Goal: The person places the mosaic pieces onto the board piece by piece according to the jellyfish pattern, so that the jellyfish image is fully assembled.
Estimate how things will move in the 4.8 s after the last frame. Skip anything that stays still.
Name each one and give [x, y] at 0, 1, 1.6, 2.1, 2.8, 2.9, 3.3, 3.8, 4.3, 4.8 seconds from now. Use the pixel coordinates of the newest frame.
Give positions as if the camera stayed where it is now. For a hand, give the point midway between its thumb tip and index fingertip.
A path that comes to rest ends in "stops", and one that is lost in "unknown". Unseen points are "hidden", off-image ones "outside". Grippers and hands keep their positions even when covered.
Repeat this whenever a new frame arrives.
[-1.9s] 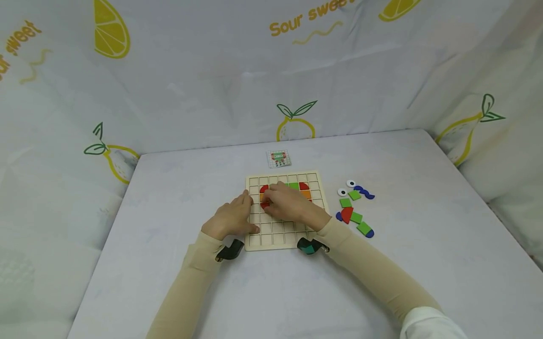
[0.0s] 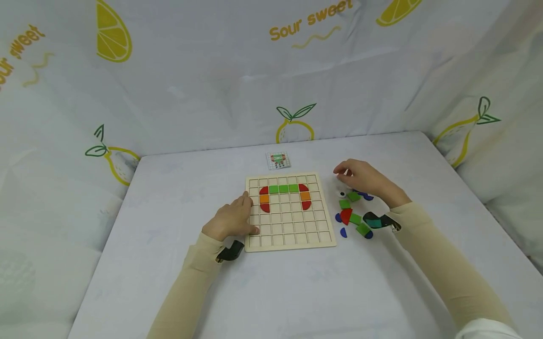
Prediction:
white round eye piece: hidden [350, 183] [350, 182] [344, 177] [324, 179] [319, 180] [302, 185] [296, 192] [294, 196] [294, 196]
right hand: [342, 177] [354, 185] [356, 180] [350, 175] [333, 176] [328, 177] [310, 182] [304, 189] [301, 193] [301, 193]

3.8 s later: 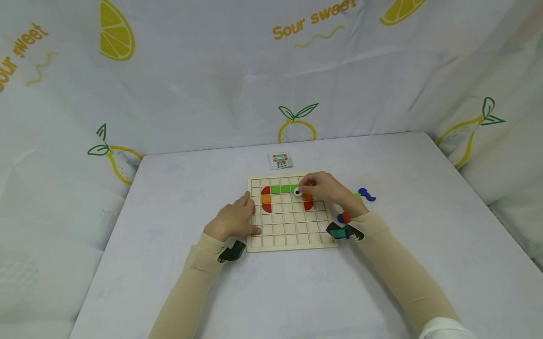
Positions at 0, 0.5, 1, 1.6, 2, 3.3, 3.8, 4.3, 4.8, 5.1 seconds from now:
white round eye piece: [344, 194] [344, 194] [344, 194] hidden hidden [343, 190] [316, 182] [289, 186] [274, 194] [275, 196]
right hand: [306, 189] [304, 193] [303, 193] [307, 184] [325, 182] [346, 193] [319, 186] [292, 189] [277, 197] [278, 198]

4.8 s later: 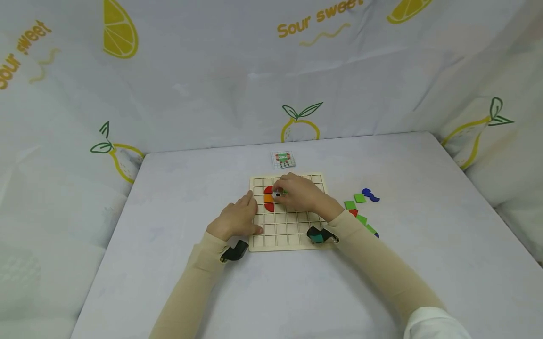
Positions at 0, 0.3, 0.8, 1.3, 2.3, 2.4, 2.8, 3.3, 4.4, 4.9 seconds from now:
green square tile: [360, 198] [360, 198] [360, 198] [360, 198] [360, 198] [360, 198] [360, 198] [360, 198] [356, 190] [346, 184]
right hand: [280, 197] [281, 198] [282, 199] [287, 198] [338, 177] [344, 176] [359, 183] [366, 194] [366, 192] [356, 185]

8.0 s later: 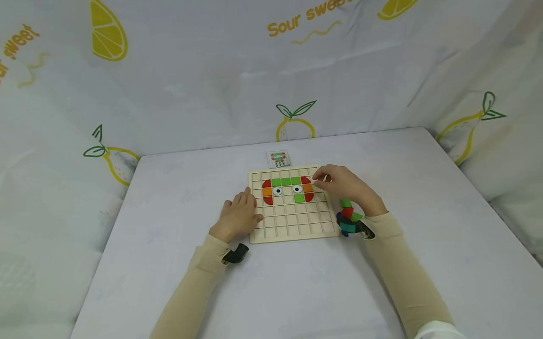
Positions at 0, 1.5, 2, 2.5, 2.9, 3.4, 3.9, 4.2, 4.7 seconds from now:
green square tile: [345, 202] [338, 188] [336, 184] [313, 181] [296, 192] [288, 198] stops
right hand: [321, 183] [344, 190] [341, 185] [317, 182] [304, 198] [294, 203] [293, 204] [295, 204] [297, 199]

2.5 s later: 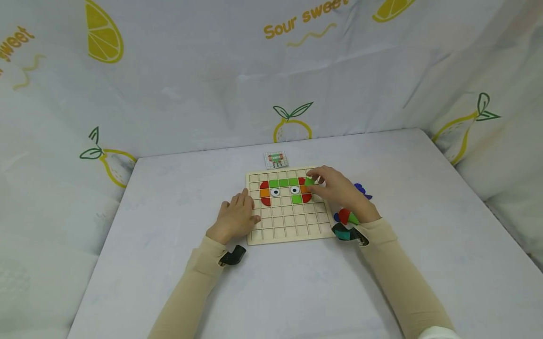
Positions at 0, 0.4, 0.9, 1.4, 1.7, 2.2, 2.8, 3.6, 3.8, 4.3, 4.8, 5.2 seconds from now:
green square tile: [310, 182] [293, 193] [285, 199] stops
left hand: [262, 215] [262, 215] [262, 215] [262, 215] [262, 215] [262, 214] [262, 209] [259, 238] [258, 239] [257, 232] stops
right hand: [314, 183] [301, 199] [292, 204] [291, 205] [292, 205] [295, 200] [350, 188] [362, 221] stops

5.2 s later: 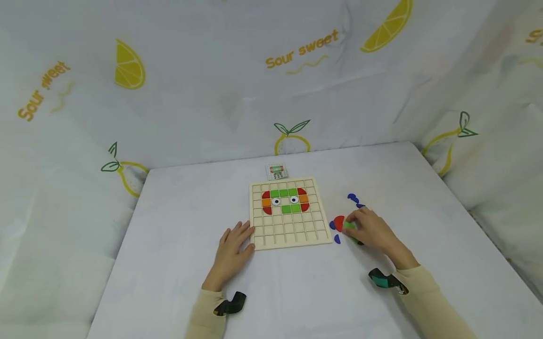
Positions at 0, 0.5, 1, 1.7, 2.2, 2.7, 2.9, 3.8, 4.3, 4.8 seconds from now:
green square tile: [348, 226] [350, 220] [328, 192] [288, 184] [281, 192] [277, 204] [276, 208] stops
right hand: [352, 229] [356, 217] [334, 191] [294, 182] [284, 190] [281, 201] [281, 204] [280, 207] [282, 205] [309, 196]

